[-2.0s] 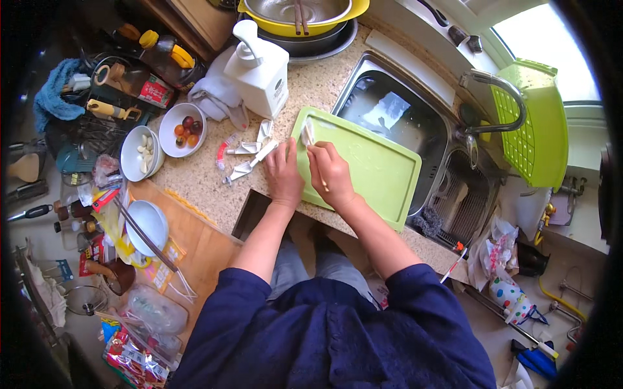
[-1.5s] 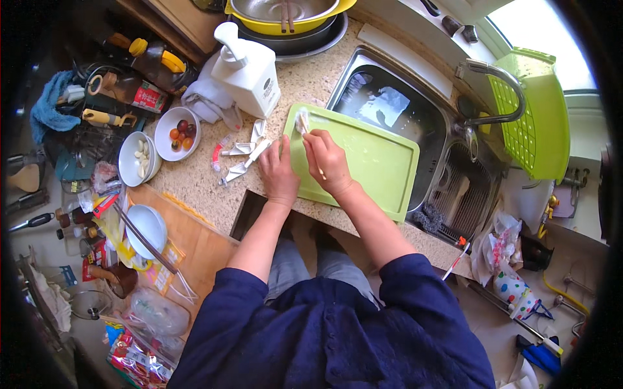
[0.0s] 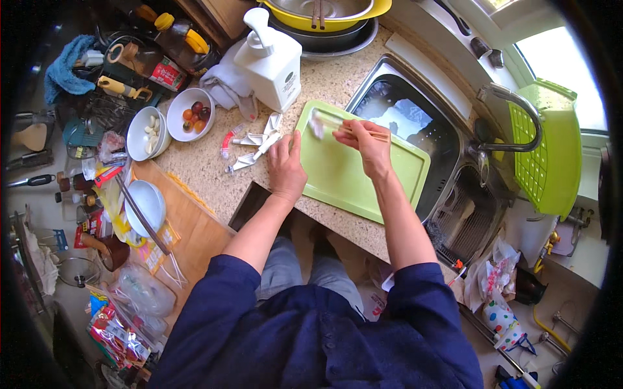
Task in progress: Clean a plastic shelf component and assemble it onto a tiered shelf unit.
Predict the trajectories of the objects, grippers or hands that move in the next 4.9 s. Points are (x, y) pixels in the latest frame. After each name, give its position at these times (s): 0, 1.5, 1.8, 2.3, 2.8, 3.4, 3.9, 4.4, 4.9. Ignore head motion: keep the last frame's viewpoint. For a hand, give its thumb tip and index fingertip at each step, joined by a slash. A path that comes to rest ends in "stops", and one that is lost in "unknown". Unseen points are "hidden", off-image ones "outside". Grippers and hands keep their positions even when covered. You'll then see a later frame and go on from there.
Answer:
pair of light wooden chopsticks: (356, 131) (337, 164) (327, 154) (334, 145) (335, 133) (328, 145) (323, 165) (393, 170) (385, 172)
small white wad of tissue: (316, 125) (308, 146) (315, 120) (311, 132) (313, 121) (316, 113) (312, 130) (382, 142) (382, 138)
right hand: (352, 120)/(344, 124) (327, 154)/(323, 154) (322, 142)/(321, 134) (333, 133)/(328, 135) (322, 119)/(321, 118) (321, 139)/(316, 126) (315, 152)/(308, 141) (390, 154)/(387, 146) (384, 156)/(382, 146)

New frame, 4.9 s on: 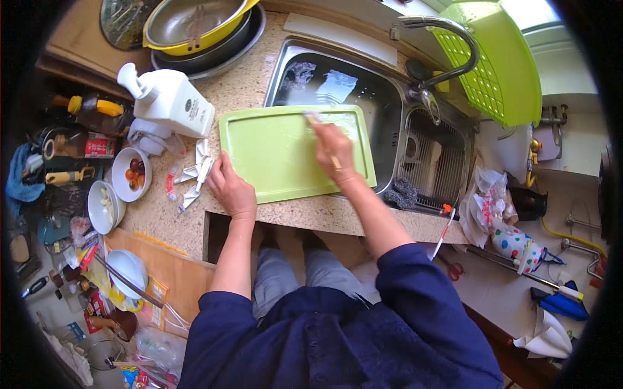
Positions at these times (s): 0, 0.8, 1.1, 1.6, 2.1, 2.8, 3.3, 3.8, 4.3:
green plastic shelf tray: (295, 153) (299, 161) (303, 159) (303, 164) (310, 167) stops
pair of light wooden chopsticks: (329, 151) (375, 180) (381, 159) (382, 194) (393, 190) (375, 200) (381, 201) (363, 205) (360, 194)
small white wad of tissue: (312, 119) (364, 156) (368, 139) (364, 195) (369, 219) (341, 217) (348, 219) (324, 214) (328, 174)
left hand: (233, 173)/(224, 152) (233, 172)/(226, 151) (237, 170)/(232, 147) (237, 169)/(231, 149) (244, 168)/(240, 146) stops
right hand: (322, 136)/(316, 127) (369, 170)/(368, 167) (373, 149)/(372, 147) (373, 191)/(371, 191) (379, 197)/(376, 200) (358, 202)/(354, 202) (363, 205)/(359, 206) (346, 207)/(343, 206) (346, 181)/(343, 176)

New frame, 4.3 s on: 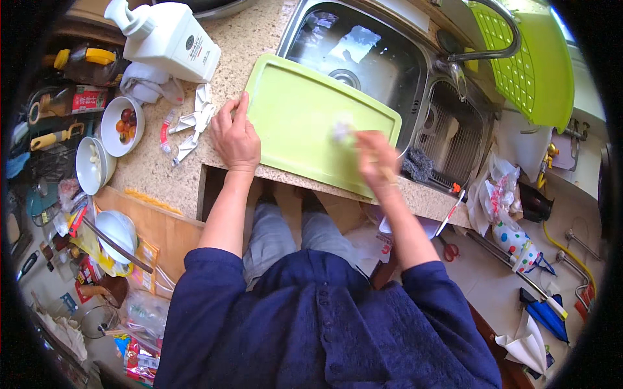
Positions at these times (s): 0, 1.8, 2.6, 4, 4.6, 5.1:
pair of light wooden chopsticks: (375, 159) (379, 194) (412, 202) (422, 195) (418, 190) (414, 194)
small white wad of tissue: (342, 132) (330, 197) (377, 163) (370, 168) stops
right hand: (361, 142)/(358, 136) (377, 186)/(368, 186) (403, 195)/(401, 187) (423, 182)/(411, 180) (410, 175)/(401, 177) (405, 181)/(397, 183)

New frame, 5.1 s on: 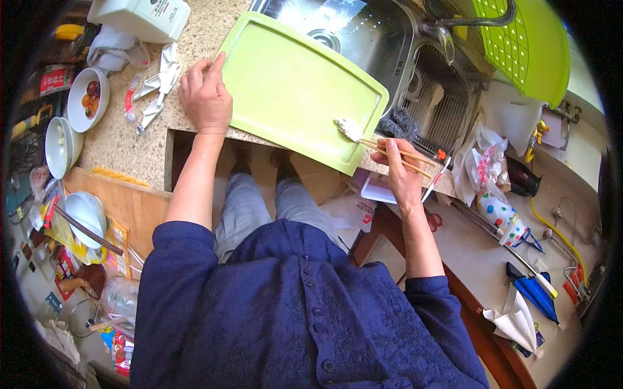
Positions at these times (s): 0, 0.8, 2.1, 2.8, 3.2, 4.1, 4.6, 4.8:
pair of light wooden chopsticks: (399, 156) (378, 170) (367, 153) (386, 174) (373, 170) (383, 159) (369, 186) (361, 192)
small white wad of tissue: (349, 128) (341, 159) (339, 158) (341, 147) (335, 148) (355, 142) (353, 151) (347, 159)
left hand: (216, 77)/(224, 55) (329, 175)/(350, 123) (327, 167)/(352, 120) stops
right hand: (390, 141)/(381, 143) (366, 158)/(360, 166) (350, 156)/(353, 160) (380, 159)/(368, 160) (363, 157)/(354, 159) (368, 150)/(369, 157) (358, 168)/(360, 172) (352, 174)/(356, 180)

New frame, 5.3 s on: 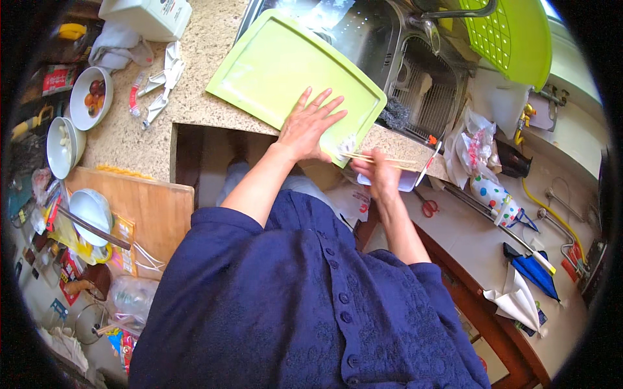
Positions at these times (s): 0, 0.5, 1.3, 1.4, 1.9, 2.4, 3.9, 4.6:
green plastic shelf tray: (297, 86) (299, 85) (300, 85) (298, 84) (299, 82) (304, 84) (312, 53) (316, 40)
pair of light wooden chopsticks: (380, 160) (372, 149) (382, 122) (378, 128) (364, 150) (401, 151) (382, 120) (382, 98)
small white wad of tissue: (346, 148) (341, 145) (350, 135) (344, 141) (333, 131) (321, 121) hidden hidden
left hand: (326, 156)/(346, 112) (325, 154)/(346, 110) (325, 154)/(348, 110) (325, 154)/(347, 110) (327, 153)/(344, 107) (323, 133)/(333, 101) (304, 68)/(298, 40) (320, 72)/(339, 61)
right hand: (375, 148)/(363, 152) (353, 140)/(352, 142) (361, 118)/(361, 129) (361, 122)/(360, 133) (355, 134)/(343, 136) (398, 132)/(379, 127) (381, 109)/(366, 105) (375, 93)/(366, 89)

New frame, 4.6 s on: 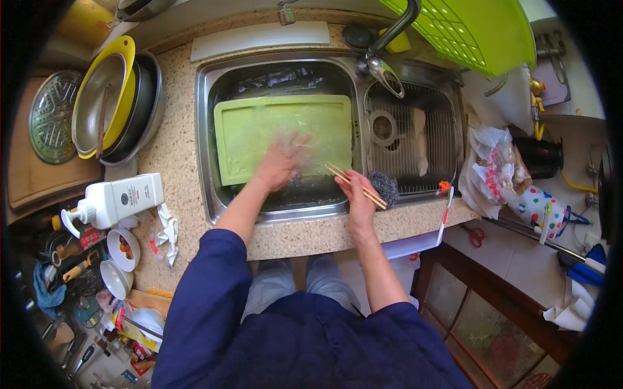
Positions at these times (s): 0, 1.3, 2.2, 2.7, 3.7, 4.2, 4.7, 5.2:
green plastic shelf tray: (283, 138) (279, 132) (275, 132) (315, 91) (298, 132) (295, 122) (274, 108) (321, 101)
pair of light wooden chopsticks: (356, 186) hidden (178, 198) stops
left hand: (302, 168)/(314, 149) (201, 172)/(199, 158) (256, 149)/(264, 150) (271, 133)/(258, 131) (268, 152)/(255, 145) (274, 147)/(272, 138) (272, 123)/(270, 117) (258, 112)/(251, 101)
right hand: (355, 174)/(346, 171) (316, 178)/(312, 148) (325, 172)/(317, 151) (370, 137)/(370, 141) (325, 166)/(332, 164) (328, 152)/(329, 148) (345, 164)/(343, 154) (340, 168)/(337, 157)

